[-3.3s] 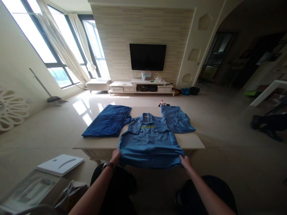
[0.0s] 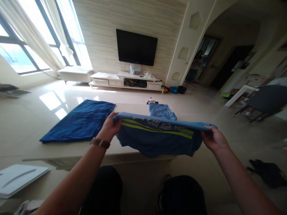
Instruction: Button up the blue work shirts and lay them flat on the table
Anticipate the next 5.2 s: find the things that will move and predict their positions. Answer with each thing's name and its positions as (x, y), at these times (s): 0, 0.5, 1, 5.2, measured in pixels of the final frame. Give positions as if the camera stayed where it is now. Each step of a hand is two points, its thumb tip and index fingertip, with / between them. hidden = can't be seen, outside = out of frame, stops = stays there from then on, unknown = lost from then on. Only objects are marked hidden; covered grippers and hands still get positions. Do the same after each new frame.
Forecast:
light blue work shirt: (161, 131) (185, 106) hidden (162, 116)
dark blue work shirt with yellow stripes: (81, 121) (81, 121) (81, 121) (206, 180)
left hand: (119, 113)/(116, 113) (155, 85)/(156, 86) unknown
right hand: (202, 126)/(207, 125) (210, 114)/(214, 113) (151, 136)/(150, 139) unknown

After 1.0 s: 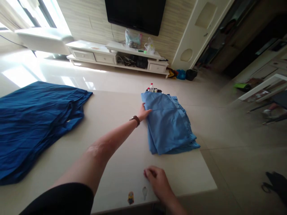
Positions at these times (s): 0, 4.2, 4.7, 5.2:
dark blue work shirt with yellow stripes: (36, 122) outside (134, 104) (100, 61)

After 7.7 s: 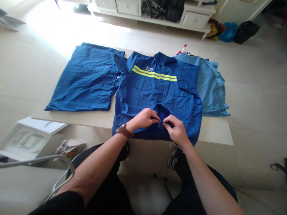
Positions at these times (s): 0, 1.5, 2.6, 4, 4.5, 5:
dark blue work shirt with yellow stripes: (158, 97) (158, 97) (159, 97) (160, 98) (158, 101) (154, 104)
left hand: (159, 122)/(162, 123) (167, 119)/(163, 128) (160, 118)/(158, 120) (149, 122)/(153, 122) (143, 139)/(144, 138) (153, 118)/(151, 115)
right hand: (163, 122)/(163, 125) (168, 115)/(166, 119) (179, 117)/(179, 120) (179, 113)/(182, 116) (167, 122)/(167, 120) (159, 128)/(164, 135)

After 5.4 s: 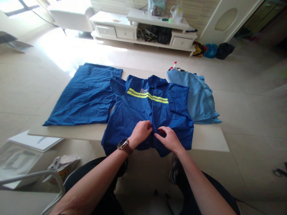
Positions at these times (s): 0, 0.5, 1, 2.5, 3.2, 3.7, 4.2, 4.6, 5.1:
dark blue work shirt with yellow stripes: (150, 116) (152, 115) (154, 118) (152, 121) (146, 123) (149, 123) (150, 123) (150, 124) (150, 126)
left hand: (150, 128)/(151, 130) (154, 128)/(155, 129) (155, 134)/(158, 136) (153, 135)/(148, 134) (151, 129)/(149, 127) (152, 129)/(153, 132) (152, 134)/(153, 133) (149, 137)/(151, 137) (150, 146)/(151, 146)
right hand: (156, 134)/(157, 132) (162, 126)/(160, 126) (163, 126)/(161, 126) (159, 134)/(157, 131) (152, 132)/(155, 128) (158, 127)/(157, 128) (162, 127)/(162, 130) (165, 128)/(164, 122) (161, 129)/(159, 130)

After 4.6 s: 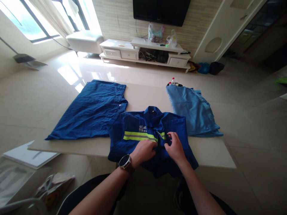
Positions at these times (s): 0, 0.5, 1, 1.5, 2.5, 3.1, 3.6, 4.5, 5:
dark blue work shirt with yellow stripes: (152, 137) (152, 139) (150, 141) (148, 141) (149, 142) (149, 144) (150, 146) (159, 156) (154, 132)
left hand: (152, 151)/(153, 152) (153, 162)/(153, 162) (161, 147)/(154, 145) (154, 144)/(155, 144) (158, 147)/(158, 145) (125, 126)/(126, 120) (126, 128)/(127, 127) (114, 135)/(113, 134) (107, 79)/(106, 76)
right hand: (167, 142)/(165, 136) (163, 143)/(161, 143) (162, 141)/(160, 139) (159, 142)/(158, 142) (159, 142)/(159, 137) (184, 138)/(182, 129) (176, 138)/(179, 143) (223, 157)/(216, 152) (225, 93)/(219, 94)

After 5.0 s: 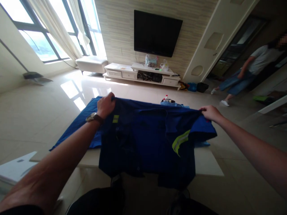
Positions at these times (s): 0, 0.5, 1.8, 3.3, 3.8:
left hand: (115, 99)/(113, 96) (140, 140)/(138, 132) (145, 158)/(143, 160) (161, 168)/(163, 174) (157, 159)/(156, 166)
right hand: (202, 109)/(198, 110) (179, 145)/(178, 143) (169, 177)/(168, 172) (170, 153)/(168, 148) (174, 153)/(169, 149)

